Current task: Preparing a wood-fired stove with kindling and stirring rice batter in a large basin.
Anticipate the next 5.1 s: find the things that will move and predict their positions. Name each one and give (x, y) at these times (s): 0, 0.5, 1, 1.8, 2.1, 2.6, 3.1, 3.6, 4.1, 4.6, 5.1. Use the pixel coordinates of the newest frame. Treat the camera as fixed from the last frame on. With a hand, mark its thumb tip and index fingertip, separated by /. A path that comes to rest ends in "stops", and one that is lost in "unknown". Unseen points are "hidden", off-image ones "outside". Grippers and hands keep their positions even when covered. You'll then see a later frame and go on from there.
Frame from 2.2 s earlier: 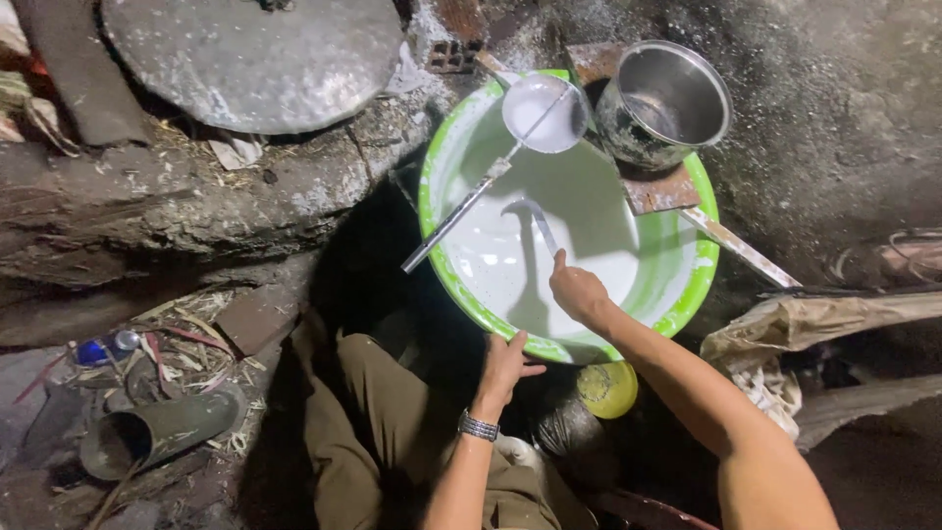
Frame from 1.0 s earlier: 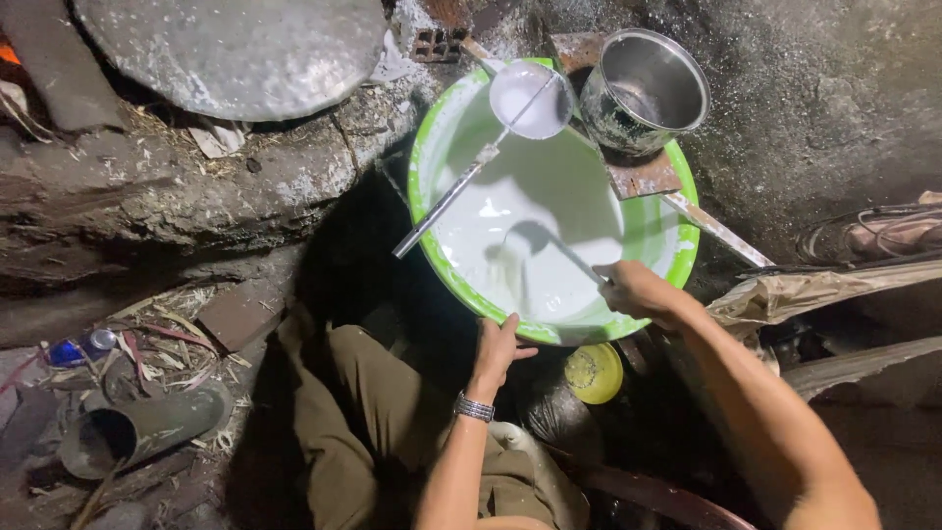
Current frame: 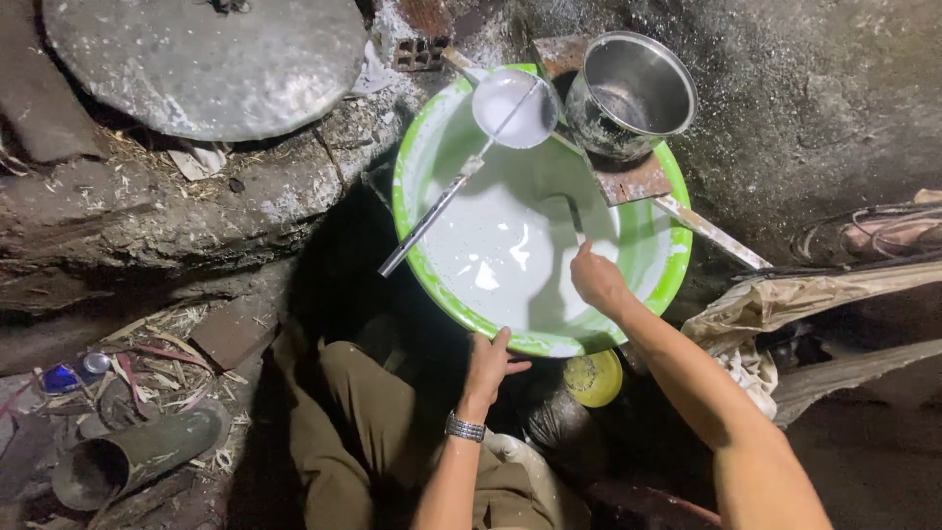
batter-coated metal stirring ladle: (573, 221) (561, 293) (538, 308) (516, 177) (473, 199) (493, 285) (562, 279) (559, 221) (556, 185) (576, 200) (592, 237)
right hand: (583, 280)/(590, 255) (585, 352)/(580, 322) (576, 337)/(568, 335) (508, 205)/(505, 214) (463, 224)/(466, 230) (515, 313)/(519, 317) (593, 329)/(596, 323) (575, 285)/(576, 261) (567, 244)/(568, 215) (580, 243)/(583, 243) (579, 277)/(585, 268)

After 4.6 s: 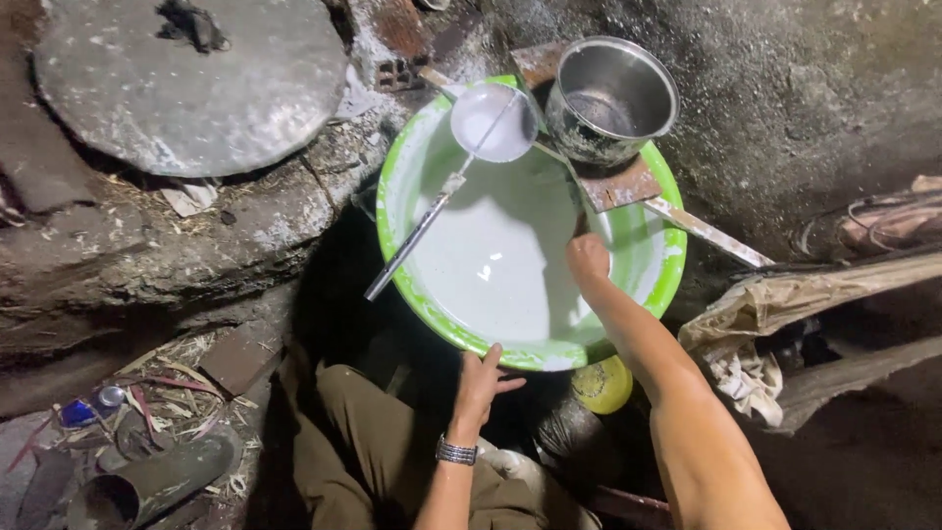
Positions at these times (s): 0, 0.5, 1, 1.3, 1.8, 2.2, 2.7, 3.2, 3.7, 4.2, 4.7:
batter-coated metal stirring ladle: (577, 208) (594, 245) (601, 288) (560, 326) (548, 195) (581, 219) (602, 275) (562, 250) (566, 264) (518, 218) (605, 222)
right hand: (584, 250)/(587, 250) (584, 286)/(589, 276) (591, 331)/(597, 334) (595, 335)/(591, 344) (563, 249)/(562, 228) (574, 257)/(581, 244) (610, 328)/(608, 322) (581, 296)/(579, 283) (567, 295)/(563, 299) (531, 254)/(530, 249) (606, 280)/(606, 282)

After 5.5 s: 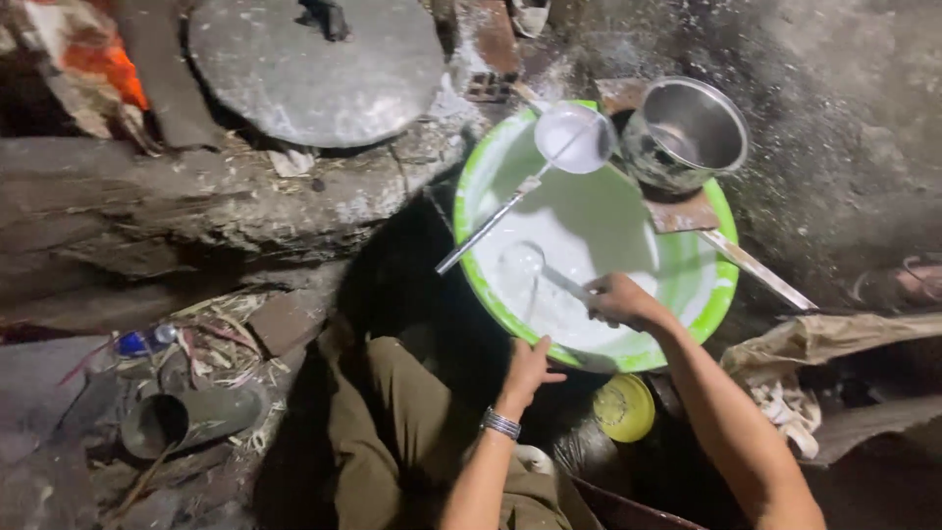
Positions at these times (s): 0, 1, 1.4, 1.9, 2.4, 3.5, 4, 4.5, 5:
batter-coated metal stirring ladle: (556, 277) (550, 202) (529, 248) (591, 327) (640, 244) (564, 309) (577, 251) (549, 234) (624, 222)
right hand: (587, 305)/(586, 301) (542, 229)/(543, 239) (539, 264)/(537, 274) (629, 344)/(619, 345) (633, 280)/(633, 277) (600, 327)/(590, 324) (600, 310)/(595, 284) (565, 270)/(557, 243) (619, 268)/(620, 270)

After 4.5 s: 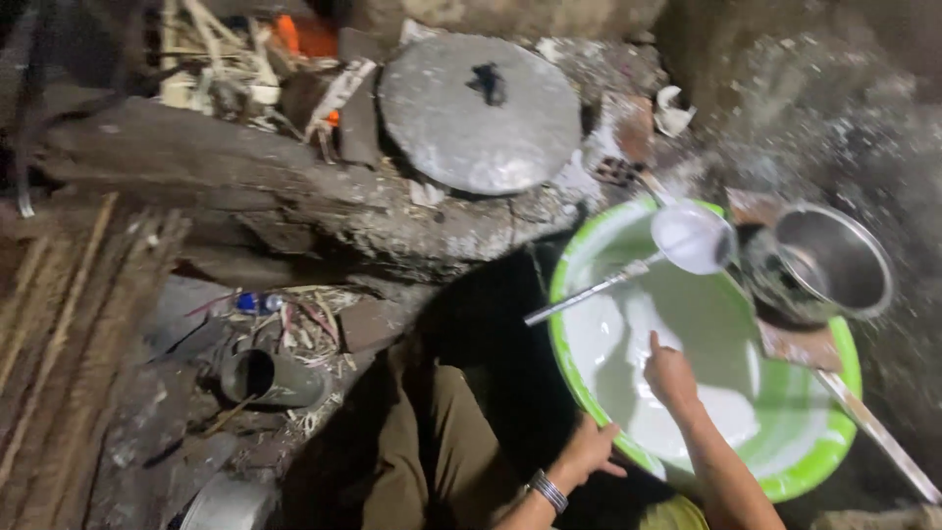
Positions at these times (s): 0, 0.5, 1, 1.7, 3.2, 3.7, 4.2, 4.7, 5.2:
batter-coated metal stirring ladle: (648, 319) (733, 331) (693, 390) (682, 302) (625, 344) (731, 332) (699, 304) (686, 306) (659, 378)
left hand: (616, 421)/(602, 417) (612, 420)/(595, 410) (621, 420)/(600, 415) (618, 418)/(595, 414) (620, 423)/(594, 415) (615, 416)/(590, 411) (613, 415)/(591, 417) (614, 416)/(597, 417) (623, 421)/(575, 408)
right hand: (656, 360)/(653, 331) (716, 377)/(716, 380) (695, 447)/(697, 443) (676, 345)/(680, 327) (656, 355)/(652, 355) (703, 364)/(702, 363) (670, 326)/(664, 331) (679, 350)/(678, 348) (679, 449)/(673, 427)

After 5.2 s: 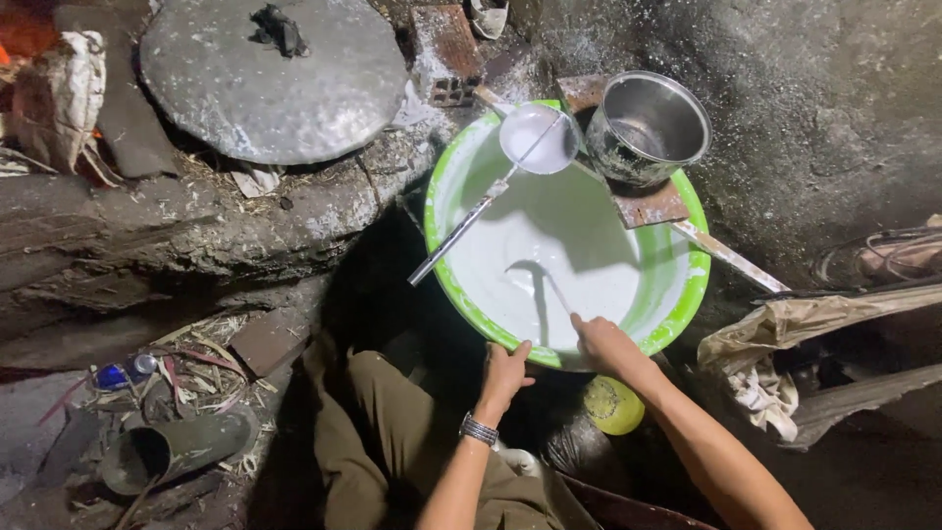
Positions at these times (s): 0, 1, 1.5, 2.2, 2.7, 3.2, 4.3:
batter-coated metal stirring ladle: (551, 287) (567, 199) (489, 237) (576, 316) (590, 206) (622, 247) (566, 242)
left hand: (530, 340)/(488, 345) (514, 367)/(484, 296) (494, 365)/(481, 298) (515, 363)/(485, 295) (532, 368)/(483, 297) (532, 365)/(483, 296) (519, 367)/(490, 294)
right hand: (583, 342)/(575, 324) (556, 232)/(558, 233) (491, 253)/(491, 256) (611, 343)/(604, 339) (596, 255)/(597, 238) (606, 291)/(608, 285) (583, 277)/(583, 275)

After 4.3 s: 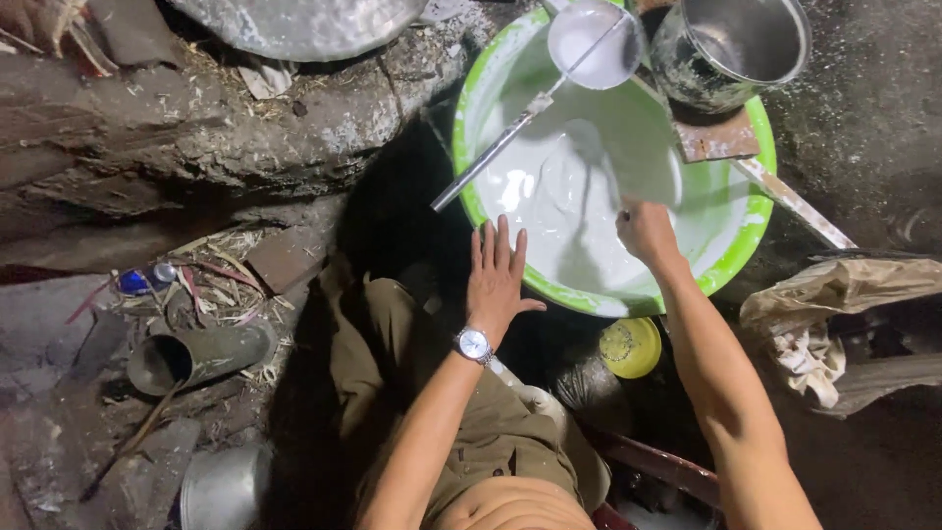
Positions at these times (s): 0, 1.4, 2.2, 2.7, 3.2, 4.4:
batter-coated metal stirring ladle: (609, 178) (599, 185) (595, 146) (593, 160) (571, 244) (610, 139)
right hand: (623, 219)/(623, 216) (620, 268)/(614, 238) (587, 169)/(583, 171) (598, 213)/(596, 207) (613, 294)/(606, 288) (590, 168)/(586, 175)

